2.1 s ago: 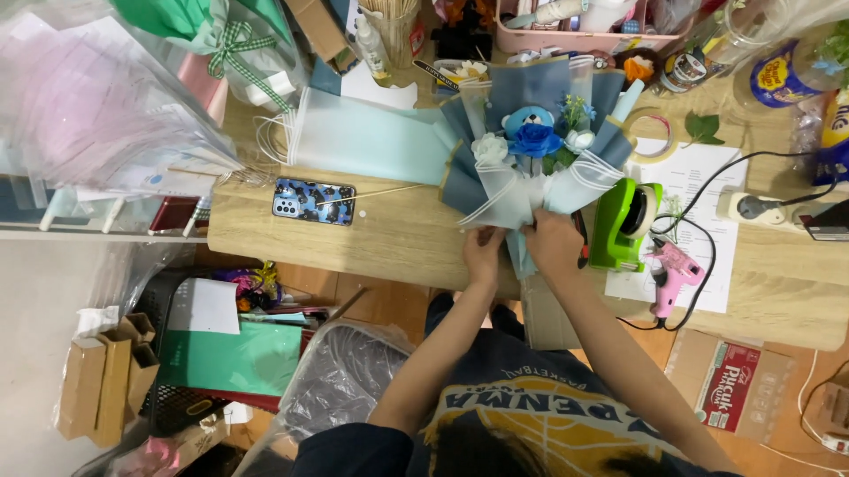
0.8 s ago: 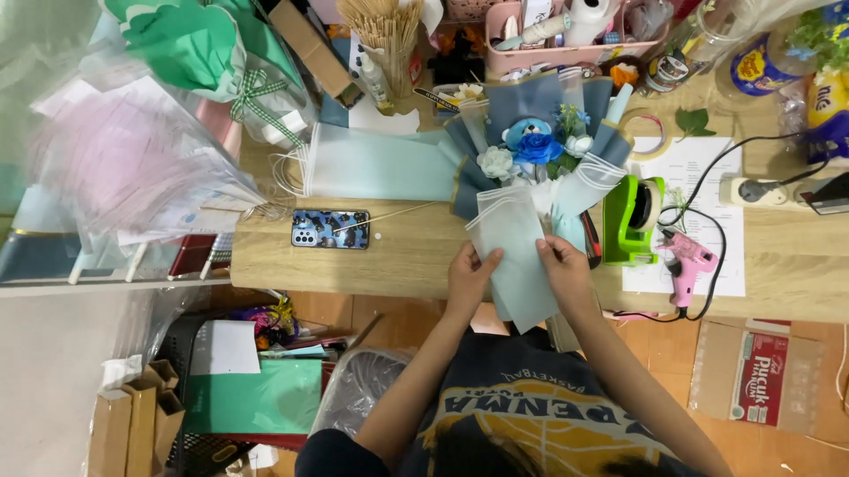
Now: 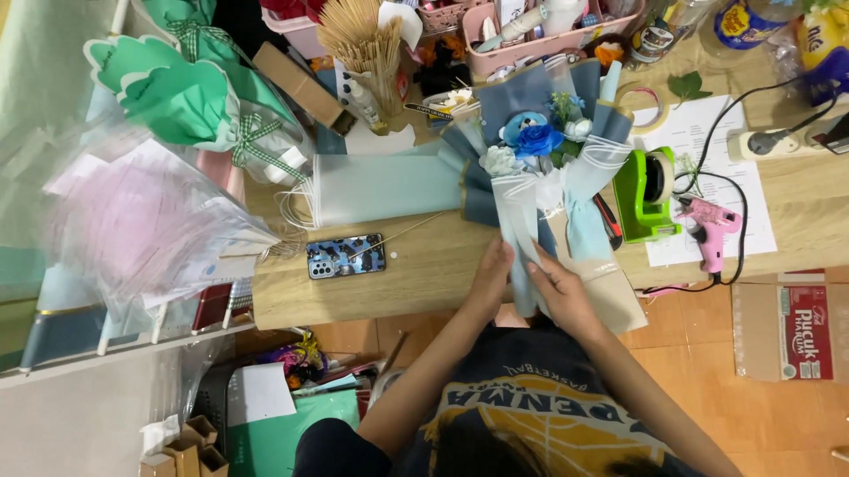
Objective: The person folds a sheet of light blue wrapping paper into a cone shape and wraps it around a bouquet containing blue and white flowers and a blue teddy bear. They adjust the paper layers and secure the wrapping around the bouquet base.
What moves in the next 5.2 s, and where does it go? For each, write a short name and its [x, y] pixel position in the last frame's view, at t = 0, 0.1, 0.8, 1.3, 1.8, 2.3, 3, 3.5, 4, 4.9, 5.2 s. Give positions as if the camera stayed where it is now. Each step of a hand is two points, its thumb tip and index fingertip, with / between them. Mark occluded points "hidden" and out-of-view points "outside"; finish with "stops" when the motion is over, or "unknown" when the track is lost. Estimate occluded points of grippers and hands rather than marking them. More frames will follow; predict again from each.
light blue translucent wrapping paper sheet: [520, 238] [526, 241] [553, 233] [552, 223] [539, 226] [532, 249] [526, 257] [518, 258] stops
left hand: [507, 236]/[508, 229] [521, 242]/[505, 226] [532, 236]/[537, 232] [546, 238]/[555, 232] [536, 225]/[542, 229] [531, 241]/[528, 238] [527, 261]/[511, 254] [516, 261]/[504, 257] [525, 261]/[510, 250] [522, 264]/[506, 254] [514, 265]/[498, 247]
right hand: [531, 264]/[524, 242] [546, 263]/[534, 249] [607, 251]/[599, 223] [544, 267]/[545, 235] [530, 272]/[536, 234] [555, 252]/[552, 247] [534, 266]/[536, 252] [531, 261]/[531, 253] [530, 262]/[533, 255] [522, 264]/[521, 247] [516, 262]/[517, 248]

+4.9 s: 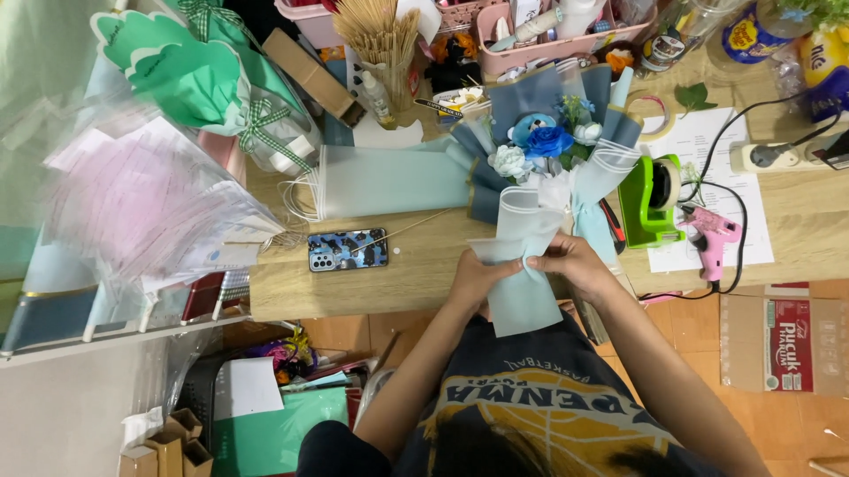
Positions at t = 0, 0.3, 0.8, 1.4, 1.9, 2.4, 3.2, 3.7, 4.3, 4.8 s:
light blue translucent wrapping paper sheet: [521, 260] [522, 258] [477, 248] [499, 256] [516, 282] [513, 285] [532, 276] [524, 279] [526, 279] [521, 274]
left hand: [529, 262]/[512, 252] [521, 263]/[503, 245] [500, 236]/[466, 246] [476, 281]/[480, 251] [473, 288]/[482, 259] [478, 292]/[485, 268] [499, 296]/[509, 262] [513, 296]/[504, 258] [517, 309]/[507, 264] [510, 306]/[499, 259]
right hand: [527, 263]/[525, 246] [520, 261]/[521, 248] [512, 276]/[518, 271] [518, 268]/[509, 237] [542, 291]/[517, 277] [533, 286]/[508, 281] [551, 303]/[537, 287] [543, 282]/[535, 274] [525, 298]/[521, 303] [529, 300]/[513, 283]

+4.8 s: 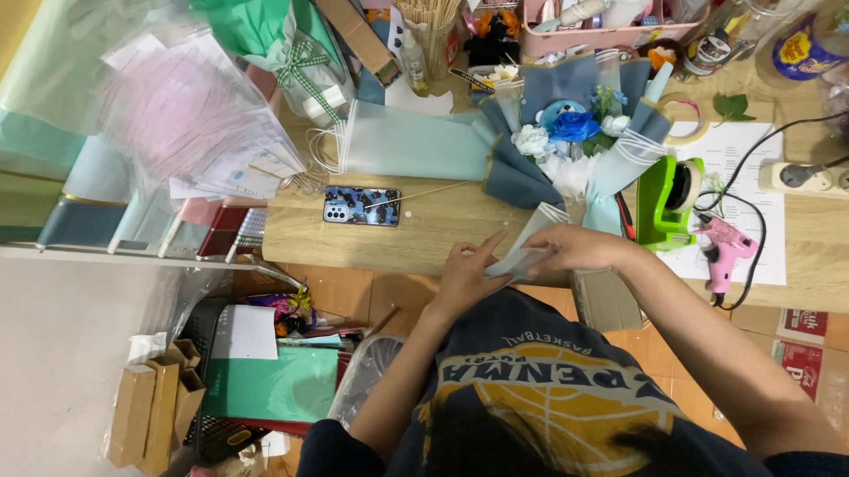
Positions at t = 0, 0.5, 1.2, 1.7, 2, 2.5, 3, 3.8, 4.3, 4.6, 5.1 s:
light blue translucent wrapping paper sheet: [523, 248] [522, 239] [500, 231] [515, 224] [519, 224] [525, 231] [522, 238] [523, 241] [513, 237] [517, 236] [506, 243]
left hand: [507, 278]/[504, 231] [503, 265]/[502, 223] [510, 251]/[492, 233] [523, 234]/[508, 227] [514, 240]/[506, 240] [524, 237]/[514, 231] [522, 246]/[514, 242] [520, 248]/[516, 249] [509, 235]/[503, 240] [520, 251]/[468, 191] [501, 242]/[493, 237]
right hand: [525, 272]/[513, 256] [523, 248]/[513, 245] [596, 147]/[587, 158] [521, 237]/[527, 244] [532, 234]/[531, 238] [526, 245]/[526, 241] [521, 249]/[521, 245] [525, 259]/[528, 254] [517, 248]/[518, 238] [524, 251]/[526, 241] [523, 254]/[524, 248]

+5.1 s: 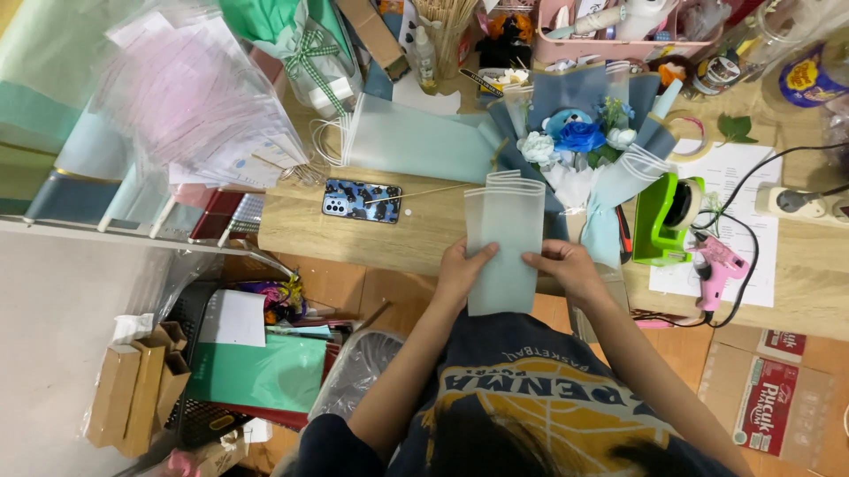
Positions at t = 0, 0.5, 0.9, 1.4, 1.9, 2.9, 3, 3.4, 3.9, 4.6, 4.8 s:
light blue translucent wrapping paper sheet: [504, 245] [479, 265] [460, 243] [455, 237] [451, 233] [454, 227] [453, 228] [452, 229] [452, 231] [473, 234] [479, 219]
left hand: [499, 244]/[491, 238] [476, 259]/[463, 254] [459, 234]/[444, 233] [454, 229]/[433, 227] [451, 226]/[427, 226] [462, 228]/[435, 230] [460, 228]/[433, 227] [458, 229]/[434, 229] [452, 232]/[445, 225] [463, 249]/[464, 235] [444, 218]/[464, 206]
right hand: [520, 256]/[521, 250] [508, 263]/[510, 257] [507, 260]/[510, 240] [503, 311]/[492, 272] [510, 311]/[495, 276] [507, 302]/[516, 246] [506, 300]/[517, 244] [504, 298]/[512, 245] [494, 272]/[505, 250] [491, 261]/[509, 236] [505, 246]/[513, 229]

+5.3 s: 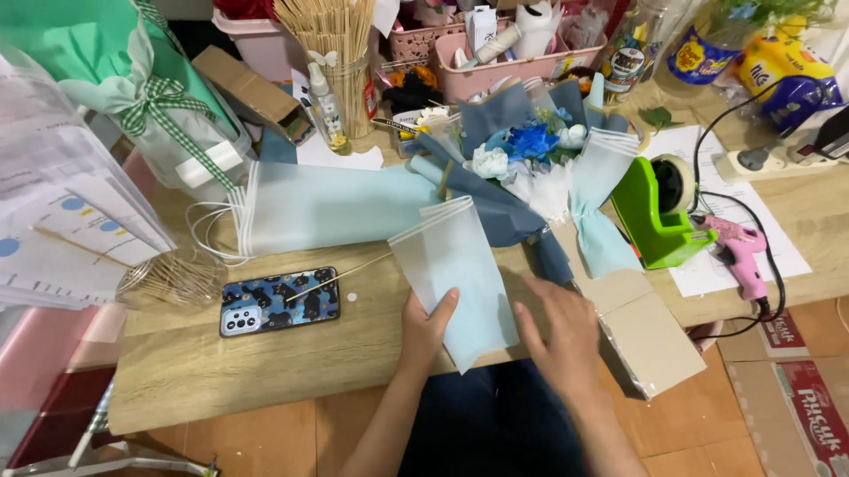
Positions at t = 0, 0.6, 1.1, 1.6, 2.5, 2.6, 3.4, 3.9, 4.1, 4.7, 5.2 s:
light blue translucent wrapping paper sheet: [455, 281] [465, 284] [443, 278] [424, 267] [467, 237] [462, 238] [493, 240] [486, 251] [461, 284] [442, 287] [441, 283]
left hand: [461, 289]/[449, 284] [463, 291]/[458, 282] [431, 282]/[421, 264] [444, 296]/[411, 261] [420, 269]/[397, 243] [416, 269]/[393, 244] [437, 261]/[431, 239] [436, 265]/[419, 238] [414, 255]/[417, 254] [385, 274]/[412, 252] [366, 293]/[414, 251]
right hand: [514, 308]/[522, 280] [517, 254]/[560, 208] [489, 296]/[496, 250] [465, 310]/[453, 293] [534, 263]/[546, 245] [546, 269]/[564, 240] [490, 291]/[505, 261] [499, 298]/[510, 270] [491, 309]/[486, 281] [485, 316]/[479, 286] [489, 311]/[481, 287]

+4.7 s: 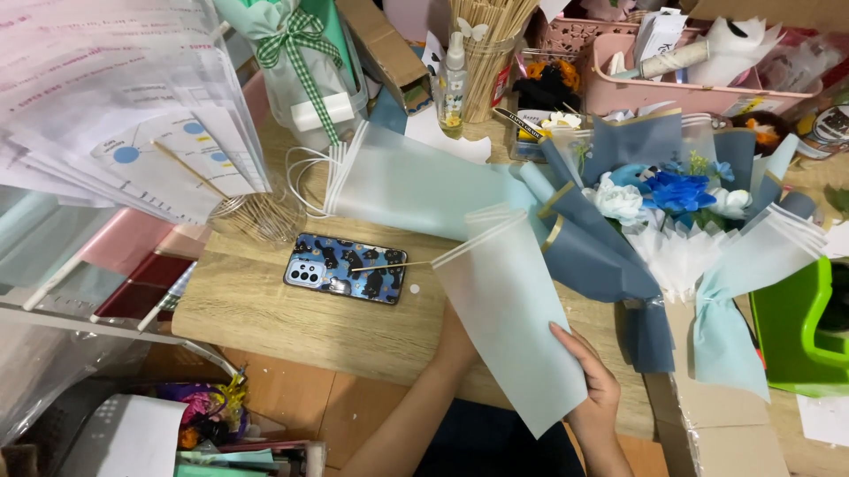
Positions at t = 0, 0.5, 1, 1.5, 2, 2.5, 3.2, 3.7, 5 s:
light blue translucent wrapping paper sheet: [512, 318] [512, 313] [522, 306] [528, 371] [515, 382] [527, 358] [532, 365] [529, 368] [527, 337]
left hand: [456, 284]/[491, 268] [429, 294]/[494, 267] [509, 302]/[511, 283] [512, 365]/[527, 355] [507, 371]/[529, 353] [503, 351]/[517, 336] [526, 366]/[531, 338] [508, 324]/[510, 313] [531, 352]/[519, 331]
right hand: [548, 367]/[553, 332] [554, 363]/[554, 334] [548, 394]/[537, 327] [615, 325]/[608, 296] [592, 339]/[596, 310] [600, 346]/[600, 318] [581, 334]/[581, 328] [556, 349]/[567, 317] [560, 346]/[561, 345]

